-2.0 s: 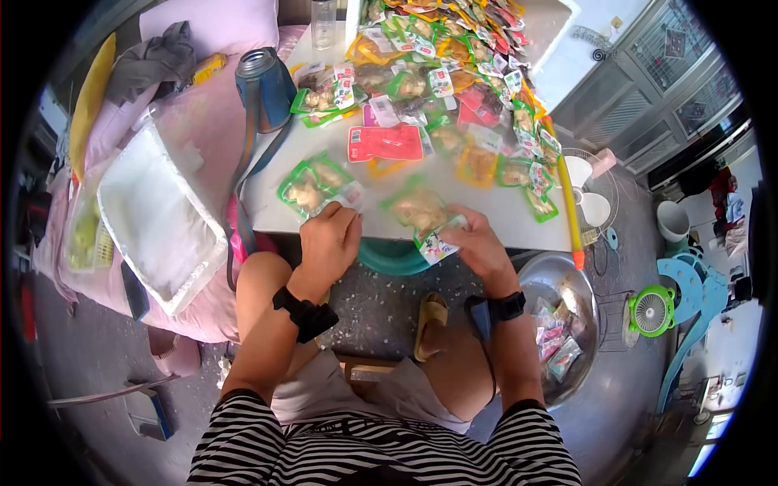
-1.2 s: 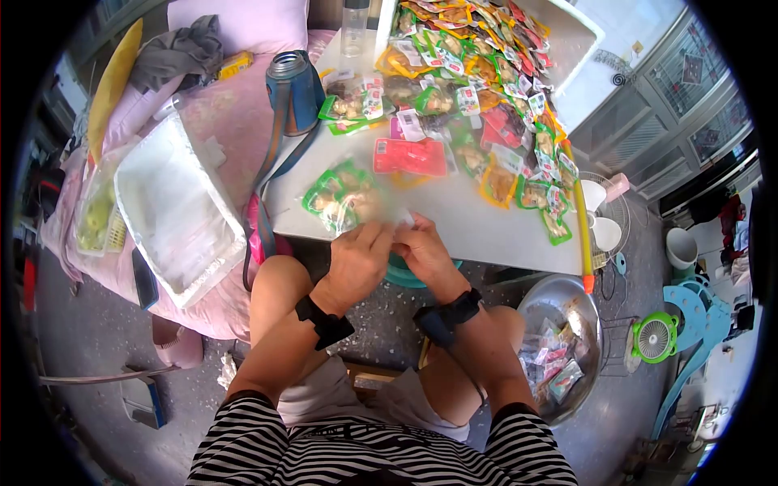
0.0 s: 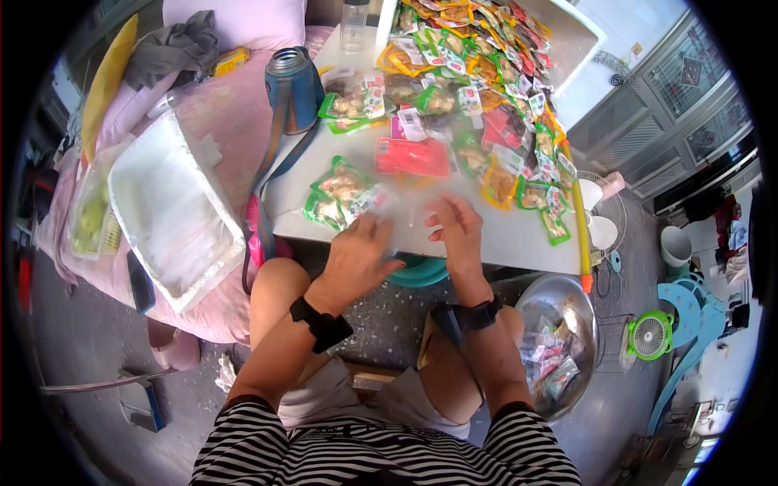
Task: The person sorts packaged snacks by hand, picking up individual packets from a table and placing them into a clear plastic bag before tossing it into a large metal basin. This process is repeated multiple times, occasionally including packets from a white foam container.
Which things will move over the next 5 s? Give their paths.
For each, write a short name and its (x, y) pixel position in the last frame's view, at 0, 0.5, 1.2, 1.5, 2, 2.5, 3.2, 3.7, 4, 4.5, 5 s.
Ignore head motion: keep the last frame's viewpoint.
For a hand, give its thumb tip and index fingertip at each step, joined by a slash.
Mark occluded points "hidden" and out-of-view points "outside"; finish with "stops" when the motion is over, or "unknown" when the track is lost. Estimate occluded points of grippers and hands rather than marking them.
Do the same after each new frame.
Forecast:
clear plastic bag with green snack packets: (346, 198) (350, 199) (374, 348) (486, 332) (563, 323) stops
green snack packet: (350, 194) (371, 195) hidden hidden hidden hidden hidden hidden hidden hidden hidden
clear plastic bag: hidden hidden hidden hidden hidden hidden hidden hidden (168, 228) (381, 216) (344, 183)
left hand: (398, 264)/(393, 221) (389, 250)/(400, 231) (443, 356)/(443, 343) (461, 361)/(447, 345) (398, 339)/(397, 334) (288, 290)/(290, 279) (168, 238)/(163, 241) (168, 220)/(166, 224) (168, 219)/(165, 222) (382, 214)/(375, 219) (370, 216)/(364, 207)
right hand: (439, 205)/(436, 195) (431, 195)/(434, 185) (483, 379)/(495, 372) (570, 375)/(569, 363) (554, 381)/(555, 388) (580, 294)/(564, 279) (413, 222)/(404, 224) (415, 229)/(407, 231) (413, 234)/(406, 237) (408, 210)/(400, 224) (395, 214)/(395, 224)

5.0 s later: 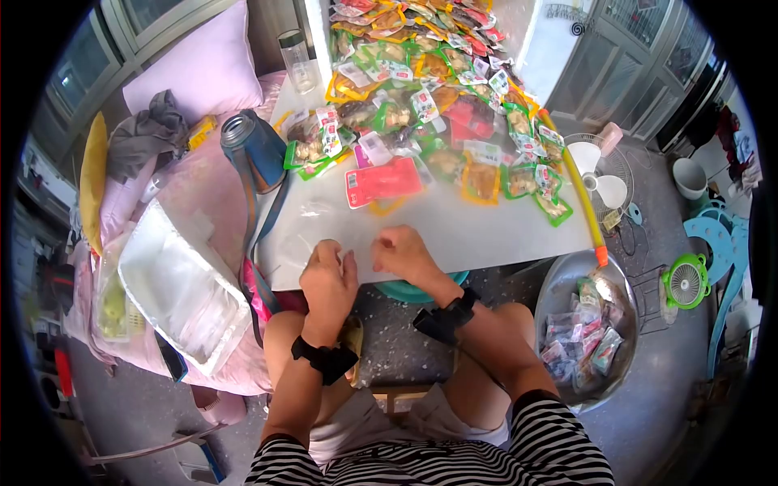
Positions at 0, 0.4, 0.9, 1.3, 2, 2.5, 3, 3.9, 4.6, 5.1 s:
clear plastic bag: (316, 231) (308, 219) (314, 226) (321, 224) (318, 227) (320, 229) (320, 224) (330, 219) stops
red snack packet: (383, 182) (383, 182) (376, 183) (428, 194) (402, 257) (379, 248) (354, 227) (335, 211) stops
left hand: (348, 256)/(339, 250) (314, 251)/(316, 240) (337, 255)/(339, 250) (342, 252)/(343, 251) (354, 257)/(355, 246) (354, 261)/(357, 243) (355, 263)/(356, 243) (355, 266)/(364, 246) (352, 267)/(358, 250) (351, 265)/(357, 251)
right hand: (373, 247)/(378, 255) (374, 251)/(383, 250) (414, 199)/(400, 177) (451, 196)/(445, 204) (431, 244)/(421, 250) (405, 246)/(399, 256) (382, 251)/(379, 242) (369, 260)/(361, 252) (457, 162)/(460, 155) (447, 154)/(459, 146)

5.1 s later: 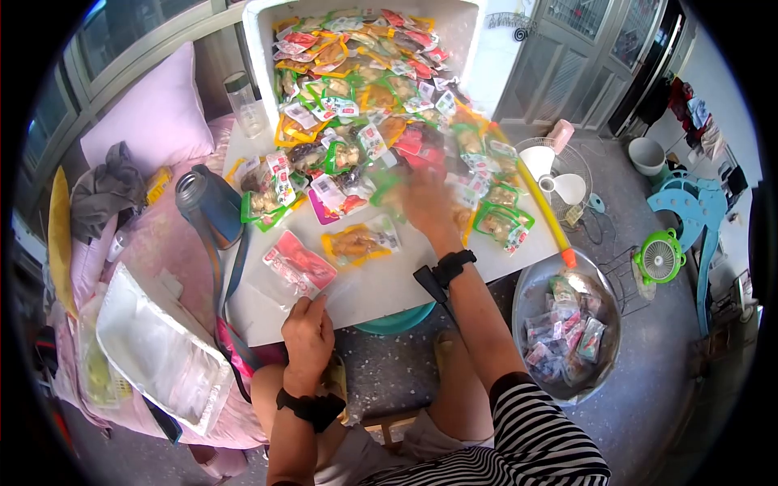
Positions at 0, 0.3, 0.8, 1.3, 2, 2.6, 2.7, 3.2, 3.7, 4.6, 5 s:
clear plastic bag: (298, 270) (297, 272) (297, 275) (289, 281) (286, 284) (287, 280) (286, 277) (282, 277) (284, 282) (282, 284) (272, 283)
red snack packet: (300, 264) (299, 266) (298, 267) (291, 272) (290, 262) (296, 261) (294, 258) (292, 259) (295, 264) (290, 265) (280, 265)
red snack packet: (423, 157) (420, 155) (407, 225) (379, 314) (279, 296) (273, 289) (272, 286) (267, 286) (272, 296) (268, 300) (254, 299)
red snack packet: (411, 140) (411, 140) (411, 140) (411, 140) (411, 140) (411, 140) (411, 140) (417, 148) (419, 237) (360, 308) (340, 308)
left hand: (321, 315)/(325, 300) (318, 314)/(320, 301) (317, 312)/(320, 300) (322, 309)/(321, 302) (324, 312)/(320, 302) (315, 311)/(316, 304) (318, 311)/(319, 305) (314, 308)/(316, 304) (317, 311)/(318, 308) (310, 304)/(310, 296) (288, 299)/(291, 291)
right hand: (401, 187)/(412, 176) (412, 188)/(411, 178) (450, 225)/(446, 204) (417, 284)/(403, 274) (337, 303)/(325, 293) (363, 279)/(356, 281) (404, 201)/(392, 204) (417, 164)/(415, 162) (459, 239)/(459, 239) (413, 307)/(395, 301) (394, 308)/(378, 303)

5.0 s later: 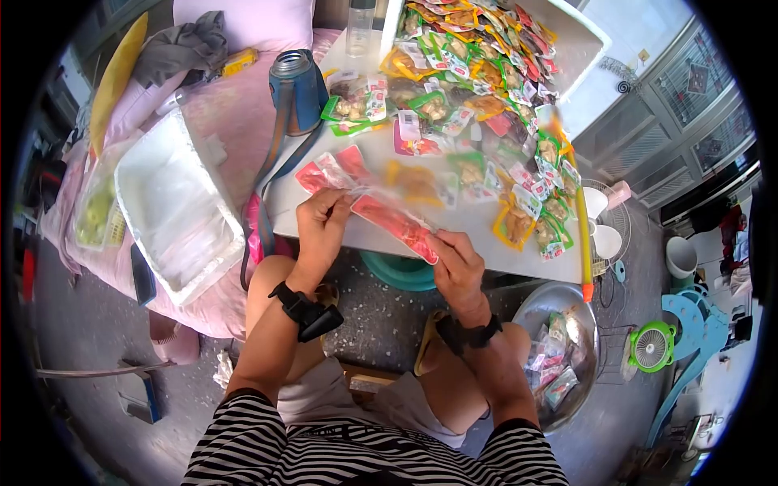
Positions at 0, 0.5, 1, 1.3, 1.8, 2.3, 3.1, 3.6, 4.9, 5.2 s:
clear plastic bag: (338, 176) (338, 177) (342, 187) (335, 182) (333, 180) (343, 184) (468, 251) (598, 358) (562, 335) (562, 335)
red snack packet: (323, 176) (320, 174) (318, 180) (311, 182) (308, 180) hidden hidden hidden hidden hidden
red snack packet: (395, 225) (384, 227) (362, 203) (334, 178) (329, 175) (347, 180) hidden hidden hidden hidden
clear plastic bag: hidden hidden hidden hidden hidden hidden hidden hidden (173, 229) (187, 238)
left hand: (346, 198)/(351, 193) (339, 205)/(341, 193) (369, 226)/(376, 210) (357, 219)/(362, 204) (365, 241)/(362, 210) (360, 234)/(366, 216) (342, 223)/(343, 193) (361, 223)/(367, 202) (174, 225)/(169, 225) (194, 221)/(177, 233)
right hand: (439, 250)/(431, 237) (422, 259)/(414, 243) (394, 240)/(391, 234) (365, 222)/(367, 214) (418, 208)/(420, 194) (413, 185)/(410, 188) (541, 279)/(520, 272) (600, 388)/(597, 386) (412, 234)/(400, 226) (401, 248)/(393, 243)

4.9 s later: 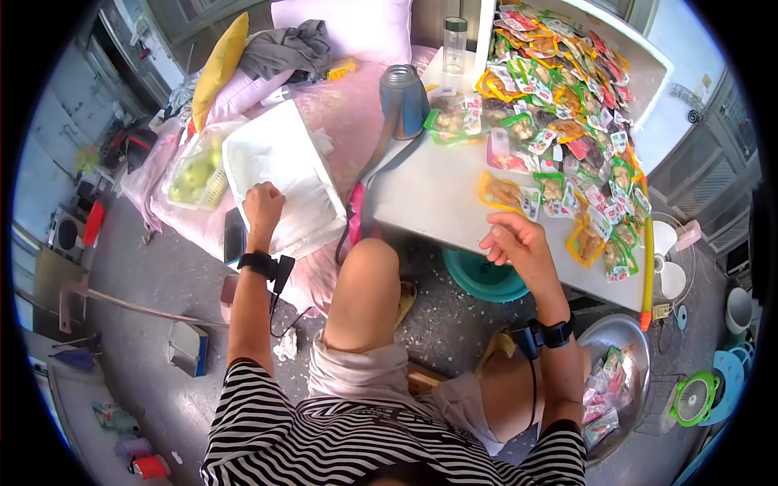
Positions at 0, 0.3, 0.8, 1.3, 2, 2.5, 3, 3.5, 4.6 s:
clear plastic bag: (277, 200) (298, 205) (500, 228) (507, 233) (480, 199) (465, 194) (471, 194) (458, 193) (456, 183)
left hand: (279, 198)/(274, 197) (307, 192)/(290, 199) (501, 277)/(502, 267) (485, 277)/(485, 275) (480, 233)/(483, 223) (475, 235)/(476, 230) (475, 231)/(475, 228) (475, 228)/(470, 228) (459, 207)/(466, 201)
right hand: (496, 228)/(487, 222) (486, 242)/(479, 238) (529, 209)/(510, 211) (554, 193)/(542, 196) (500, 222)/(501, 234) (496, 220)/(496, 228) (502, 210)/(499, 224) (482, 216)/(482, 226) (491, 230)/(498, 235)

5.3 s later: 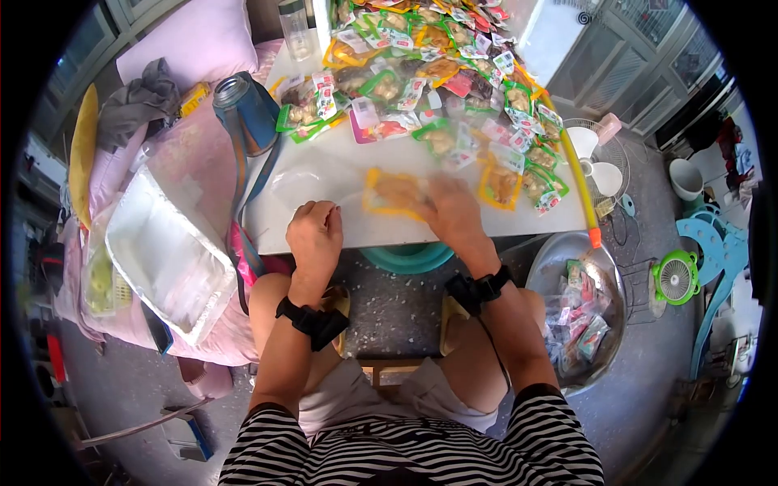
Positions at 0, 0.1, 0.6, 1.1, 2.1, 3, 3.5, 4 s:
clear plastic bag: (310, 188) (311, 187) (314, 189) (330, 203) (344, 193) (351, 182) (353, 182) (347, 182)
yellow snack packet: (399, 194) (401, 197) (422, 224) (379, 215) (348, 188) (346, 170) stops
yellow snack packet: (501, 179) (501, 179) (501, 179) (501, 179) (501, 179) (502, 174) (493, 198) (469, 212)
left hand: (333, 209)/(332, 207) (335, 208)/(333, 208) (344, 207)/(343, 207) (382, 229)/(383, 217) (361, 236)/(365, 213) (348, 226)/(350, 214) (359, 231)/(360, 215) (357, 232)/(352, 217)
right hand: (416, 208)/(428, 178) (419, 212)/(432, 182) (448, 219)/(449, 216) (408, 210)/(402, 206) (390, 232)/(375, 224) (473, 197)/(476, 188) (459, 217)/(467, 201) (477, 209)/(498, 189)

